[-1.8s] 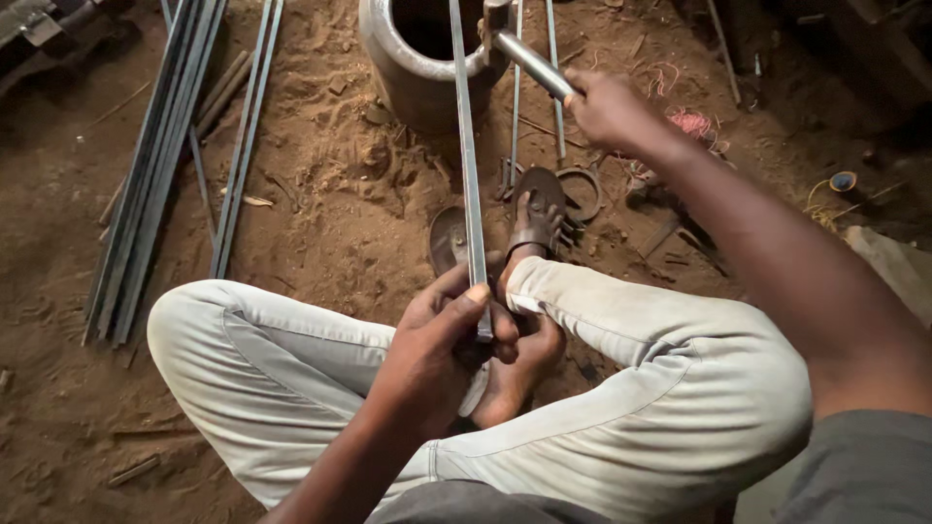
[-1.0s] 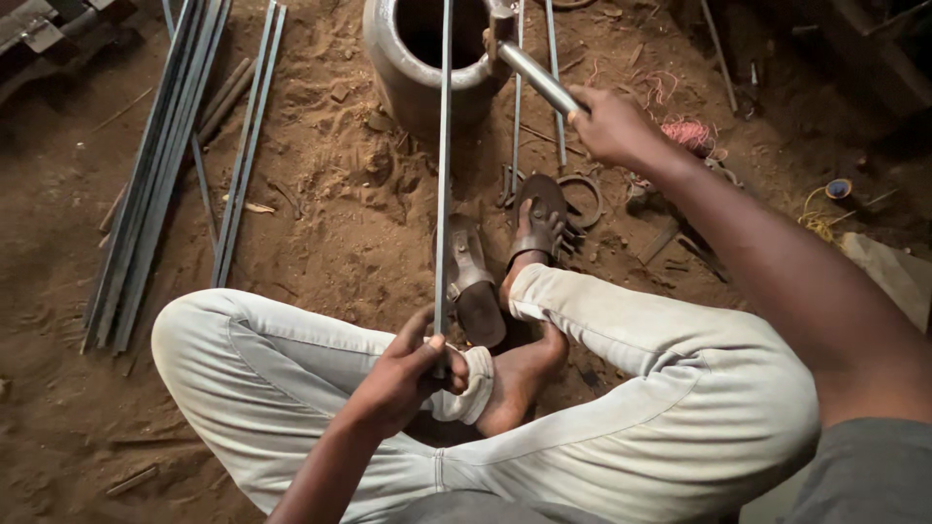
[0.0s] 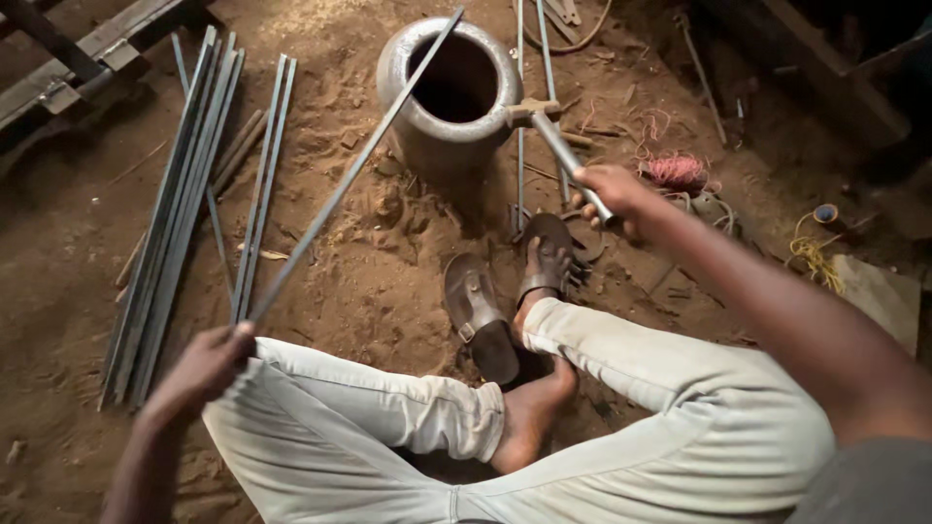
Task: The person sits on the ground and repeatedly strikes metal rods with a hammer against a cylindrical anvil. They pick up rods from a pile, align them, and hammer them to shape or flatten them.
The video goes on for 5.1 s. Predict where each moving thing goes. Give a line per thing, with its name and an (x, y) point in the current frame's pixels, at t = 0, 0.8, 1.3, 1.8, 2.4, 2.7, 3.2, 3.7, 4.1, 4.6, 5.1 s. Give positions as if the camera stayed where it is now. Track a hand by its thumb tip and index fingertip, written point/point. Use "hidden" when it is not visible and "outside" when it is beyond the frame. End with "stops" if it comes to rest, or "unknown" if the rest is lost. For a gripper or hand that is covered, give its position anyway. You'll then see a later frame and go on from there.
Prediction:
metal-handled hammer: (561, 150) (513, 54) (500, 121) (503, 127) (482, 146) (463, 155) (466, 146) stops
square steel rod: (354, 172) (331, 162) (322, 170) (457, 185) (484, 190) (505, 169) (532, 165) (556, 164) (559, 166) (551, 165) (543, 163)
left hand: (245, 325)/(250, 358) (196, 310)/(194, 339) (195, 321)/(189, 332) (437, 397)/(436, 374) (471, 367)/(495, 350) (506, 333)/(528, 311) (536, 299)/(564, 280) (565, 269)/(592, 258) (563, 263)/(593, 249) (564, 267)/(594, 231) (555, 269)/(591, 225)
right hand: (577, 170)/(572, 181) (495, 89)/(522, 52) (506, 186)/(522, 166) (496, 188)/(521, 173) (462, 205)/(485, 193) (455, 210)/(484, 193) (456, 212)/(481, 198) stops

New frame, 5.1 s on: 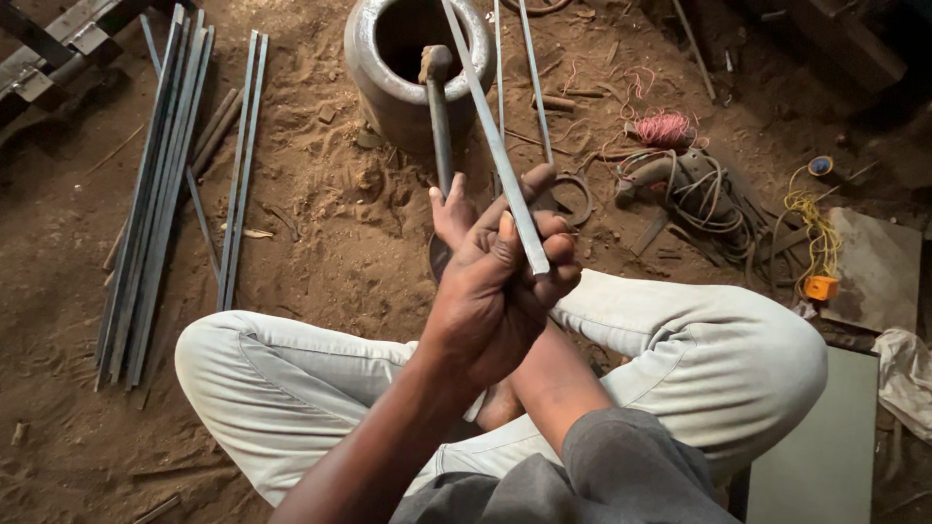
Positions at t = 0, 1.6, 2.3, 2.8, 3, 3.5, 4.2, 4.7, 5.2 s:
metal-handled hammer: (438, 118) (468, 129) (568, 98) (603, 68) (590, 73) (592, 94) (585, 77) (478, 107) (442, 122)
square steel rod: (484, 111) (388, 131) (365, 113) (435, 118) (453, 162) (444, 204) (413, 173) (400, 171) (419, 142)
left hand: (500, 215)/(540, 174) (379, 287)/(396, 294) (340, 250)/(353, 266) (349, 185)/(341, 178) (394, 206)/(383, 200) (389, 251)/(382, 243) (380, 190)/(374, 195) (396, 225)/(404, 220) (422, 196)/(440, 181)
right hand: (434, 189)/(457, 174) (463, 169)/(453, 172) (559, 116)/(540, 121) (593, 102)/(574, 103) (584, 106)/(565, 104) (586, 119)/(569, 117) (573, 110)/(557, 111) (478, 149)/(470, 151) (443, 174)/(437, 173)

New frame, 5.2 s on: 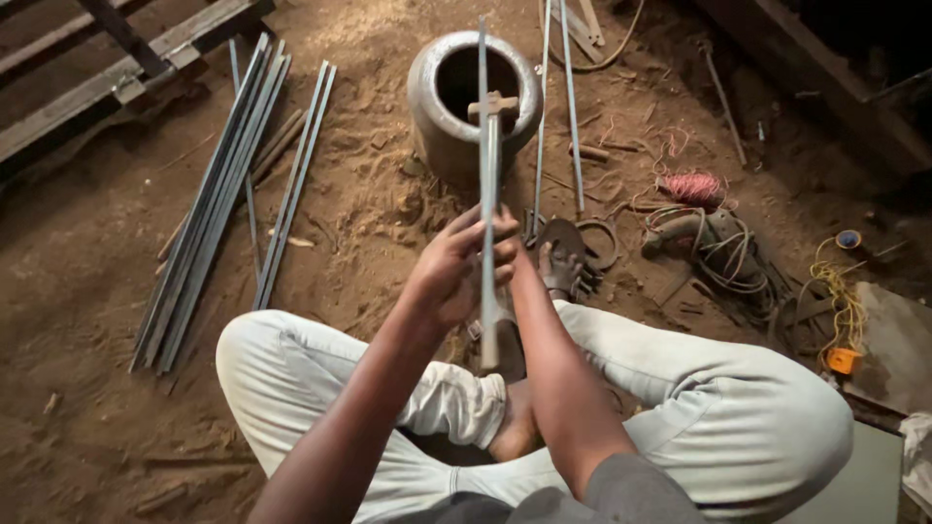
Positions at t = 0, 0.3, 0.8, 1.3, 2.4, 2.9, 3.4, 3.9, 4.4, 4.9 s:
metal-handled hammer: (495, 157) (484, 164) (492, 167) (497, 165) (495, 171) (498, 165) (496, 175) (527, 99) (477, 128) (469, 179)
square steel rod: (486, 175) (496, 162) (511, 151) (513, 155) (511, 171) (501, 173) (375, 146) (369, 159) (346, 179) (359, 158)
left hand: (481, 223)/(499, 211) (503, 214)/(509, 196) (521, 188)/(535, 190) (538, 194)/(536, 201) (516, 219)/(526, 222) (493, 235)/(512, 236) (276, 237)/(269, 251) (257, 252)/(250, 267) (253, 268)/(254, 275) (266, 259)/(264, 267)
right hand: (489, 205)/(483, 203) (515, 210)/(511, 206) (550, 232)/(558, 212) (554, 229)/(568, 211) (528, 232)/(541, 223) (494, 208)/(490, 225) (484, 212)/(487, 215) (503, 156)/(504, 160) (470, 174)/(477, 182) (450, 210)/(463, 224)

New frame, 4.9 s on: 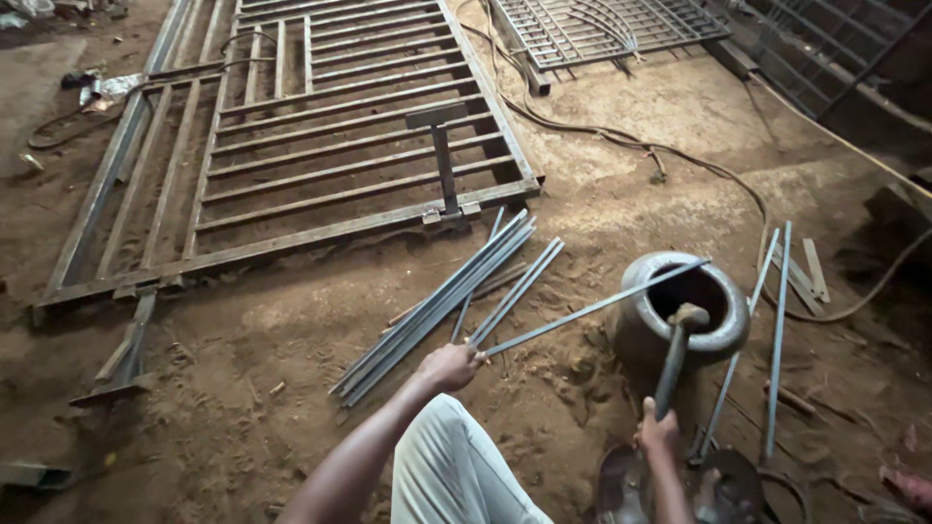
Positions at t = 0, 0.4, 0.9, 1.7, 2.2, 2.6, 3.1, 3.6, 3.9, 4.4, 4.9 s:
metal-handled hammer: (671, 367) (664, 370) (665, 363) (669, 364) (672, 363) (673, 366) (671, 369) (705, 355) (813, 262) (766, 326) (730, 375)
square steel rod: (585, 311) (584, 315) (601, 372) (654, 392) (672, 382) (669, 388) (583, 317) (564, 322) (570, 319) (574, 315) (624, 356)
left hand: (484, 355)/(476, 361) (487, 359)/(476, 365) (546, 438)/(545, 451) (603, 472)/(613, 467) (617, 461)/(639, 458) (618, 474)/(641, 470) (471, 365)/(466, 368) (453, 361)/(441, 362) (454, 361)/(441, 361) (458, 363)/(447, 363) (524, 434)/(523, 454)
right hand: (642, 385)/(649, 404) (640, 384)/(644, 395) (647, 380)/(647, 388) (645, 389)/(646, 397) (648, 395)/(647, 402) (649, 400)/(649, 405) (650, 399)/(650, 404) (688, 378)/(678, 385) (760, 314)/(753, 323) (736, 360)/(721, 378) (703, 402)/(702, 417)

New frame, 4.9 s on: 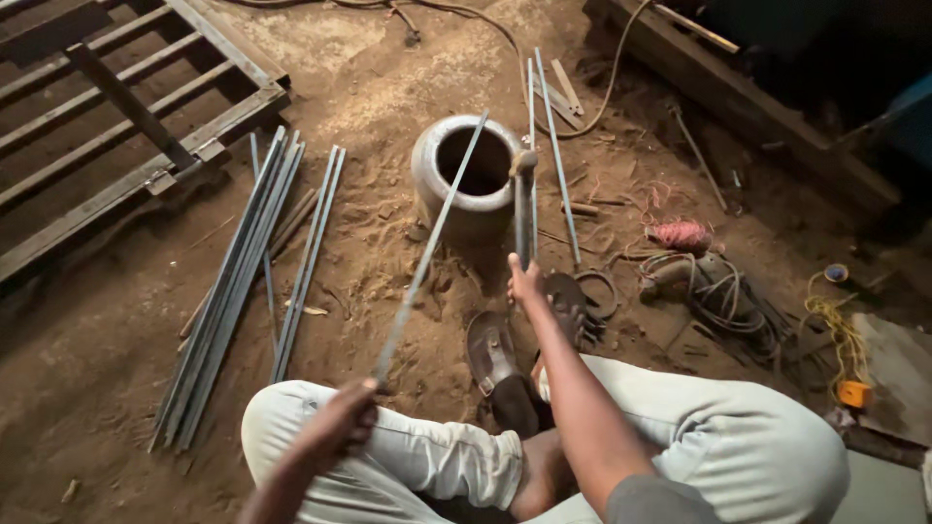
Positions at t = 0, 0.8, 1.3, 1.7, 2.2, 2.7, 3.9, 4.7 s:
square steel rod: (428, 255) (518, 222) (523, 219) (522, 212) (519, 215) (523, 216) (470, 264) (470, 213)
left hand: (370, 383)/(379, 400) (527, 295)/(559, 297) (525, 283)/(561, 284) (529, 274)/(567, 272) (531, 279)/(563, 275) (537, 282)/(553, 285) (465, 360)/(481, 367) (450, 339)/(455, 354)
right hand: (512, 252)/(516, 264) (512, 274)/(544, 268) (520, 273)/(560, 267) (520, 271)/(566, 266) (513, 273)/(560, 276) (521, 267)/(556, 293) (505, 266)/(508, 275) (511, 270)/(512, 281)

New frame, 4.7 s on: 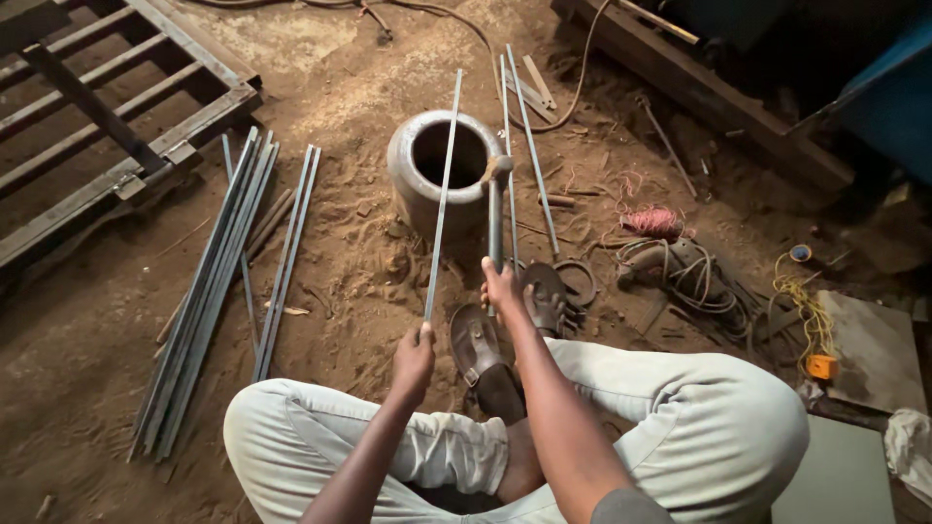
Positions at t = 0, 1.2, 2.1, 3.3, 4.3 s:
metal-handled hammer: (495, 221) (496, 162) (490, 226) (461, 309) (467, 311)
square steel rod: (443, 204) (438, 213) (425, 206) (522, 166) (522, 166)
square steel rod: (291, 263) (291, 263) (291, 263) (291, 263) (257, 287)
left hand: (426, 329)/(432, 344) (420, 331)/(427, 355) (412, 328)/(416, 329) (243, 360)/(232, 357) (241, 373)/(234, 377)
right hand: (486, 259)/(487, 271) (486, 209)/(486, 225) (477, 262)/(476, 281) (449, 332)/(454, 344) (452, 334)/(457, 346)

